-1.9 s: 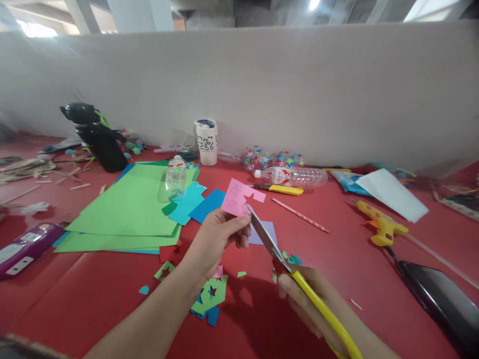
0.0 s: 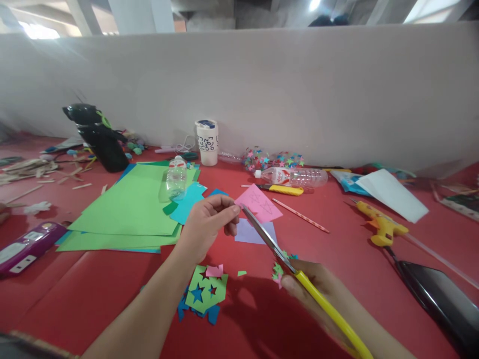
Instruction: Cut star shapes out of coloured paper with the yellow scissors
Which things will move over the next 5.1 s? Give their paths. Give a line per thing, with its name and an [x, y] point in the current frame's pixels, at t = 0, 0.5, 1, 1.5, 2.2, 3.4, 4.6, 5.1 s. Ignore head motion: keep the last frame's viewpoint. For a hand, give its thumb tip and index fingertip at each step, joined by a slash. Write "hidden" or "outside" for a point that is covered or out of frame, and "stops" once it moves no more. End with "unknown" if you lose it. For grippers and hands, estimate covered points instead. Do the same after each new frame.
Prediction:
pink paper sheet with star cut-outs: [258, 203] [258, 204] [259, 211] [259, 212] [259, 213] [257, 214] [253, 201] [256, 200]
right hand: [275, 273]/[290, 291] [279, 273]/[289, 295] [283, 273]/[297, 295] [284, 275]/[301, 295] [275, 273]/[299, 294] [272, 273]/[295, 293] [279, 272]/[303, 292] [281, 269]/[300, 291]

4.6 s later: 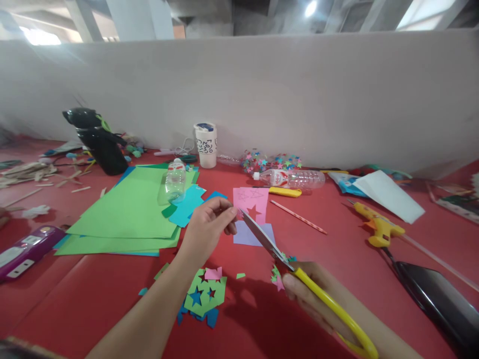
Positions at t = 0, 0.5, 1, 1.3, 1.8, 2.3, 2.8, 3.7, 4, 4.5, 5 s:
pink paper sheet with star cut-outs: [251, 203] [253, 202] [257, 204] [258, 205] [257, 204] [255, 204] [255, 204] [258, 209] stops
left hand: [236, 208]/[235, 215] [241, 210]/[237, 216] [242, 211]/[239, 218] [242, 213]/[239, 218] [242, 213]/[241, 219] [243, 212]/[241, 220] [244, 212]/[240, 220] [245, 216]/[240, 220] [248, 217]/[244, 222] [243, 215]/[241, 220] [242, 212]/[240, 217]
right hand: [277, 274]/[301, 294] [278, 271]/[298, 293] [275, 275]/[301, 299] [288, 276]/[299, 296] [275, 272]/[293, 295] [272, 272]/[293, 293] [269, 271]/[292, 293] [265, 274]/[291, 291] [265, 274]/[284, 289] [268, 273]/[291, 293] [268, 276]/[288, 295]

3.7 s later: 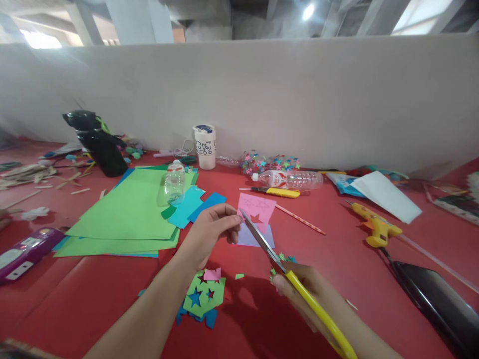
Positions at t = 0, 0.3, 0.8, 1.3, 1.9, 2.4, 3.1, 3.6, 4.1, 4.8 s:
pink paper sheet with star cut-outs: [256, 209] [259, 209] [261, 213] [259, 211] [260, 214] [260, 214] [259, 216] [258, 219] [255, 218] [240, 224]
right hand: [264, 274]/[289, 291] [264, 275]/[283, 290] [267, 273]/[289, 294] [267, 276]/[286, 295] [276, 273]/[287, 295] [273, 272]/[286, 295] [275, 273]/[294, 295] [268, 273]/[289, 293] [264, 275]/[287, 292] [278, 280]/[292, 299]

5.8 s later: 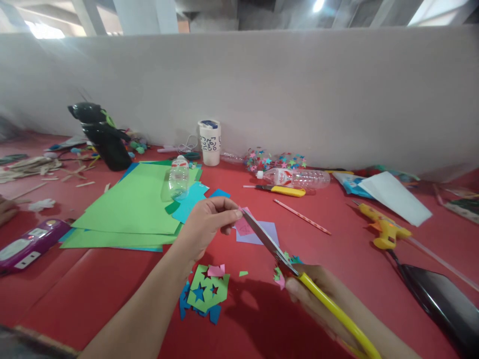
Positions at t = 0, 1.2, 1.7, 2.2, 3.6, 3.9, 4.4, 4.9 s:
yellow-handled scissors: [301, 277] [300, 275] [299, 275] [296, 275] [295, 273] [312, 262] [326, 245] [340, 234]
pink paper sheet with star cut-outs: [245, 222] [255, 222] [264, 219] [263, 219] [262, 220] [262, 225] [288, 250] [295, 239]
small pink paper star: hidden hidden hidden hidden hidden hidden [270, 243] [280, 285]
left hand: [242, 212]/[239, 217] [242, 209]/[242, 216] [248, 213]/[246, 220] [249, 211]/[246, 218] [251, 210]/[247, 217] [254, 218]/[251, 222] [271, 243]/[270, 250] [275, 265]/[279, 276]
right hand: [278, 276]/[301, 296] [286, 278]/[305, 297] [288, 276]/[302, 296] [278, 271]/[291, 297] [276, 270]/[290, 297] [292, 259]/[305, 287] [301, 251]/[311, 263] [307, 239]/[326, 273]

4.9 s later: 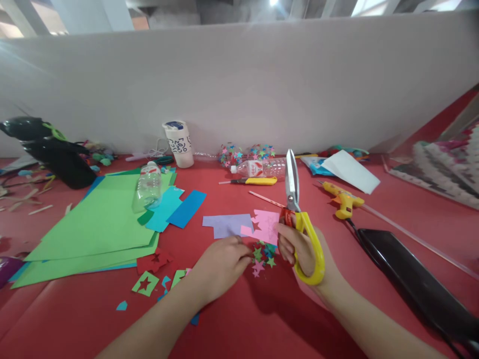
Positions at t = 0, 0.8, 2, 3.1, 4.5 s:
yellow-handled scissors: [299, 214] [279, 233] [284, 232] [268, 261] [267, 259]
pink paper sheet with star cut-outs: [264, 226] [249, 253] [209, 198] [199, 195] [194, 200]
left hand: [250, 255]/[255, 264] [249, 249]/[242, 252] [212, 208]/[213, 211] [206, 205]/[208, 212] [199, 201]/[198, 205]
right hand: [274, 225]/[292, 252] [259, 244]/[272, 257] [270, 236]/[279, 255] [251, 263]/[270, 274] [249, 264]/[269, 275]

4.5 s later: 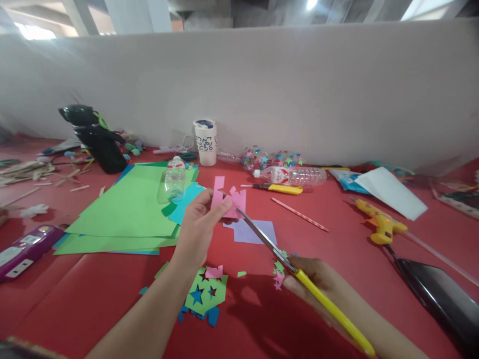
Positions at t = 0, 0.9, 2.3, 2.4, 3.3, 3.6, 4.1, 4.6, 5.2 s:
pink paper sheet with star cut-outs: [228, 199] [232, 203] [238, 208] [238, 208] [238, 208] [237, 208] [236, 206] [241, 201] [238, 198]
left hand: [233, 201]/[231, 204] [237, 205]/[234, 211] [243, 208]/[240, 211] [243, 208]/[238, 212] [244, 209]/[237, 214] [244, 209]/[236, 213] [240, 207]/[237, 210] [248, 214]/[246, 217] [244, 212]/[244, 209]
right hand: [278, 275]/[295, 290] [300, 277]/[310, 293] [287, 270]/[286, 291] [285, 269]/[285, 293] [278, 269]/[286, 295] [270, 270]/[288, 293] [269, 271]/[285, 291] [272, 267]/[289, 287] [268, 272]/[287, 288]

